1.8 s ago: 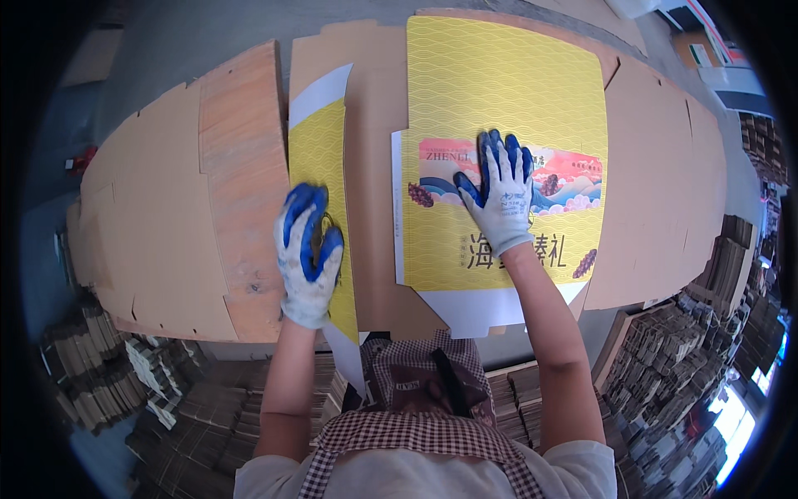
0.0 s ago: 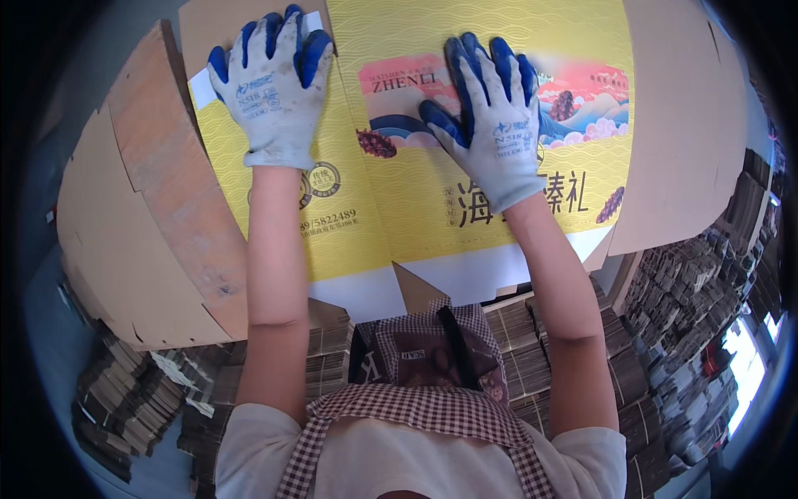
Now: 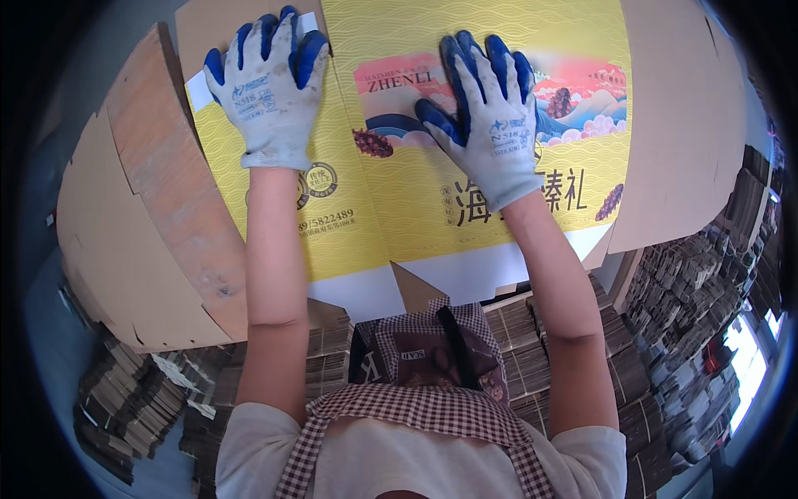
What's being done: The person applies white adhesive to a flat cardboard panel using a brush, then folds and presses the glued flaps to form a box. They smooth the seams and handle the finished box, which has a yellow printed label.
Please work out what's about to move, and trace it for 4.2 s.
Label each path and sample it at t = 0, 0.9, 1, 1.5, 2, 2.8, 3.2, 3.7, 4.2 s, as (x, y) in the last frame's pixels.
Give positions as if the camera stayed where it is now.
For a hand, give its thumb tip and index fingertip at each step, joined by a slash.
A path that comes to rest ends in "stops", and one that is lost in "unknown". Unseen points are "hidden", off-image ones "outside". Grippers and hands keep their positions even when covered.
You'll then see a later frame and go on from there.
yellow printed cardboard box: (414, 122) (416, 124) (417, 125) (429, 130) (396, 104) (417, 128) stops
left hand: (320, 47)/(296, 14) (286, 42)/(283, 12) (290, 41)/(287, 12) (354, 152)/(354, 120) (393, 320)/(405, 312) (381, 319)/(400, 315) (388, 313)/(402, 312) (390, 315)/(404, 312) (384, 320)/(403, 316)

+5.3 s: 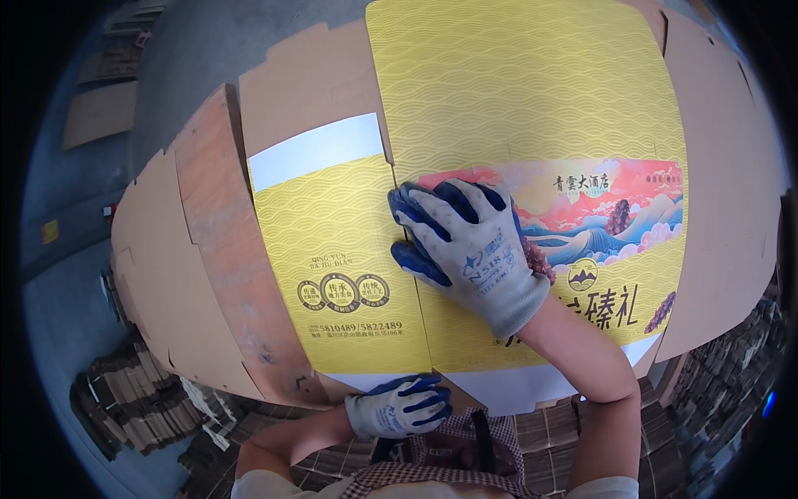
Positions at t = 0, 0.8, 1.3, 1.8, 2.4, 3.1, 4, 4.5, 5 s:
yellow printed cardboard box: (468, 225) (465, 222) (464, 224) (467, 226) (473, 225) (475, 226) (491, 238) stops
left hand: (423, 422)/(448, 413) (354, 271)/(333, 217) (375, 215)/(366, 174) (383, 219)/(394, 182) (389, 206)/(387, 175) (385, 202)/(387, 166) (406, 220)/(401, 181) (419, 227)/(407, 182) (418, 224)/(405, 180)
right hand: (409, 248)/(407, 214) (415, 244)/(413, 223) (426, 244)/(411, 216) (427, 249)/(399, 222) (417, 284)/(404, 251) (668, 255)/(690, 246) (495, 301)/(500, 265) (476, 333)/(456, 310) (458, 319)/(434, 287)

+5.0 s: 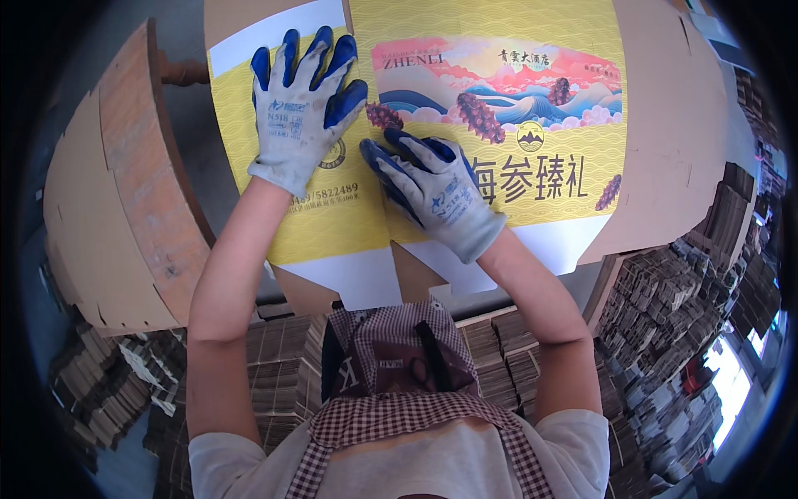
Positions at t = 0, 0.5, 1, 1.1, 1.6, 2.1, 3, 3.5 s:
yellow printed cardboard box: (424, 104) (422, 103) (429, 104) (424, 106) (422, 104) (417, 101) (409, 74) (410, 72)
left hand: (354, 96)/(347, 55) (350, 96)/(343, 52) (366, 98)/(348, 43) (366, 111)/(326, 49) (256, 140)/(265, 145) (228, 147)/(236, 132) (278, 110)/(290, 87) (275, 114)/(302, 92)
right hand: (392, 189)/(369, 150) (398, 255)/(378, 226) (551, 172)/(602, 144) (574, 152)/(627, 141) (605, 127)/(615, 129) (622, 136)/(616, 122) (600, 110)/(593, 92) (597, 110)/(592, 95)

